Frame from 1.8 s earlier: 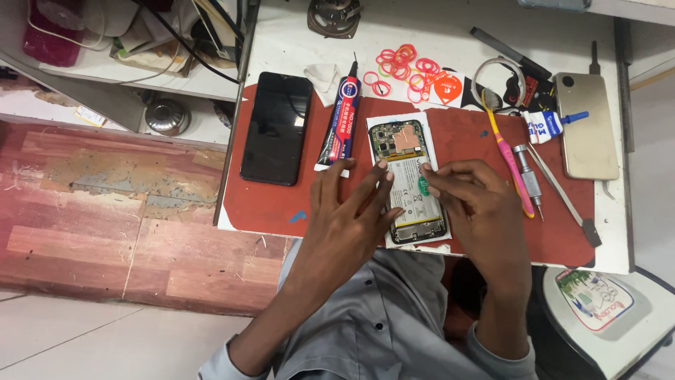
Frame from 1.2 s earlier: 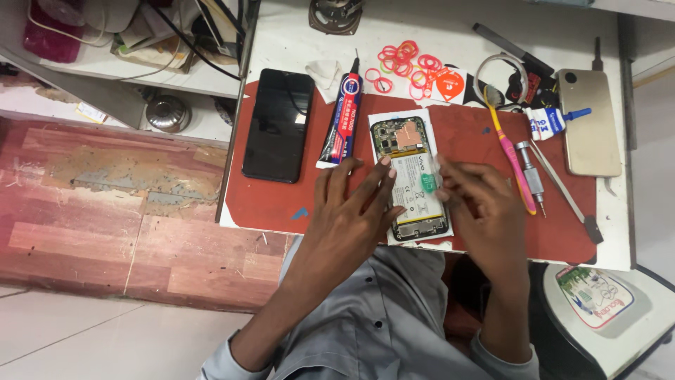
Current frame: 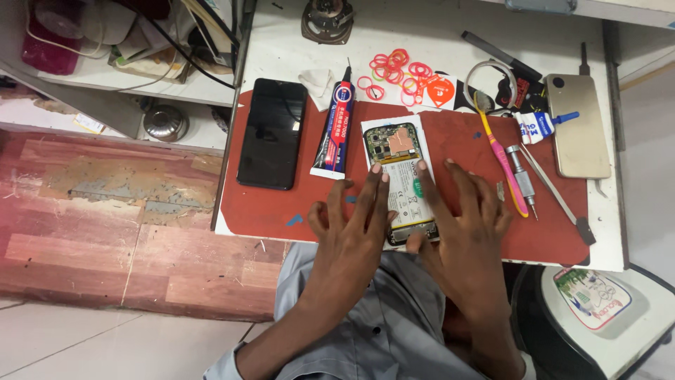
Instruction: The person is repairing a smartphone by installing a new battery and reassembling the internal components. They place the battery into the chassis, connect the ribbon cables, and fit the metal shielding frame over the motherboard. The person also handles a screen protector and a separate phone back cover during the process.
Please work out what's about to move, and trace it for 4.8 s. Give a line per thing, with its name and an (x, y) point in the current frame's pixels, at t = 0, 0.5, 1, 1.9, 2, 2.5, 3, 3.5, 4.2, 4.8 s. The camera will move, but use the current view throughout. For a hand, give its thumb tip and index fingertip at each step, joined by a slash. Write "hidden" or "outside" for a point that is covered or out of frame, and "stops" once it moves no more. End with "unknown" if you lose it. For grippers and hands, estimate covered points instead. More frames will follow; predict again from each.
left hand: (387, 221)/(379, 183) (375, 230)/(378, 179) (383, 225)/(377, 182) (372, 231)/(375, 183) (373, 231)/(375, 183) (376, 229)/(376, 182) (377, 229)/(375, 182) (374, 230)/(375, 181) (399, 197)/(386, 153) (400, 196)/(385, 154)
right hand: (398, 234)/(423, 169) (415, 242)/(429, 178) (440, 196)/(440, 161) (430, 179)/(415, 155) (436, 184)/(415, 152) (440, 182)/(421, 156) (443, 177)/(419, 154) (430, 181)/(419, 155) (438, 177)/(418, 149) (437, 185)/(415, 155)

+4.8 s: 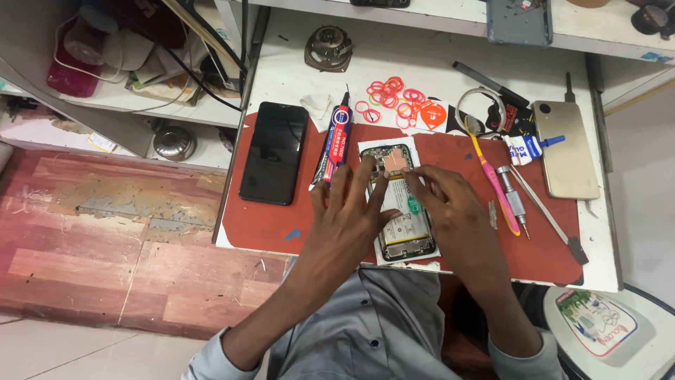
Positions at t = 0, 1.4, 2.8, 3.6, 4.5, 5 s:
opened smartphone with exposed battery: (398, 203) (396, 201) (411, 187) (376, 242) (375, 226) (369, 228)
left hand: (395, 213)/(380, 174) (391, 213)/(378, 175) (378, 226)/(385, 201) (349, 244)/(385, 249) (356, 177)/(377, 198) (370, 190)/(377, 202)
right hand: (431, 203)/(409, 175) (424, 207)/(411, 173) (414, 207)/(419, 184) (428, 265)/(419, 241) (409, 238)/(403, 228) (402, 250)/(400, 239)

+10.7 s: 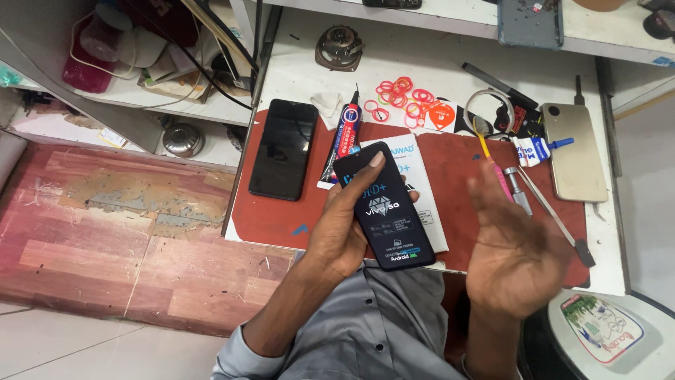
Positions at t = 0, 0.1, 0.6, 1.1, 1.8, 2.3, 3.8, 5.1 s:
opened smartphone with exposed battery: (384, 207) (385, 208) (384, 208) (384, 206) (350, 210) (395, 208) (427, 196) (427, 192)
left hand: (375, 162)/(384, 168) (379, 160)/(389, 169) (378, 161)/(390, 167) (376, 163)/(386, 169) (288, 158)/(353, 159) (343, 155)/(377, 158) (430, 263)/(435, 191) (442, 230)/(424, 179)
right hand: (567, 228)/(533, 229) (600, 232)/(561, 167) (529, 247)/(529, 225) (497, 240)/(589, 197) (400, 255)/(387, 231) (432, 234)/(423, 219) (443, 223)/(461, 193) (432, 223)/(445, 162)

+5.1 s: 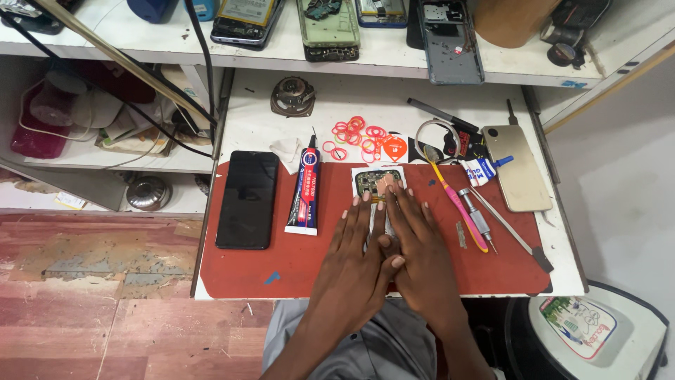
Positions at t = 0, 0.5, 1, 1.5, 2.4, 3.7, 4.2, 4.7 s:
red and blue glue tube: (305, 190) (305, 190) (305, 190) (312, 177) (349, 139) hidden (328, 144) (328, 144)
grey-blue phone back cover: (450, 39) (450, 39) (456, 42) (458, 43) (462, 52) (418, 134) (326, 231) (305, 239)
left hand: (400, 254)/(377, 208) (417, 268)/(396, 202) (392, 255)/(394, 223) (322, 206)/(323, 174) (326, 146)/(350, 130) (361, 106)/(375, 106) (293, 197)/(298, 180) (283, 206)/(288, 191)
right hand: (391, 249)/(393, 191) (484, 130)/(470, 122) (481, 74)/(465, 87) (488, 80)/(475, 90) (504, 72)/(477, 82) (470, 168)/(439, 173) (369, 268)/(347, 269) (345, 310)/(348, 263)

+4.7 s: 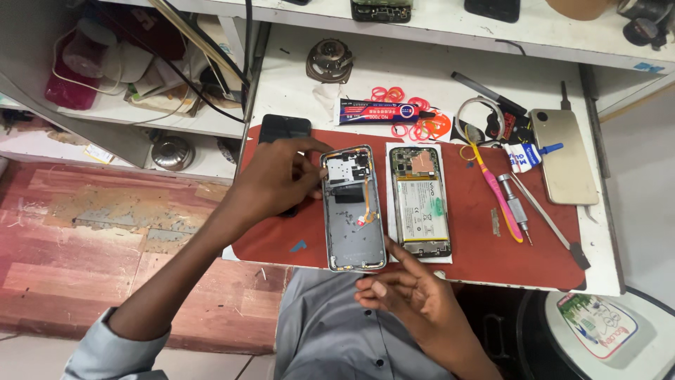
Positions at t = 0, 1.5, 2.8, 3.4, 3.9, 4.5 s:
small black camera module: hidden hidden (408, 231) (408, 228) (436, 205) (432, 174)
crumpled white wipe: (327, 101) (327, 101) (327, 101) (327, 101) (325, 104) (369, 145)
left hand: (325, 173)/(330, 159) (335, 203)/(330, 199) (398, 234)/(402, 221) (404, 238)/(399, 218) (308, 105)/(323, 97) (355, 134)/(359, 113)
right hand: (380, 285)/(384, 239) (388, 276)/(393, 234) (423, 241)/(428, 229) (419, 240)/(413, 220) (446, 216)/(440, 203) (441, 184)/(442, 173)

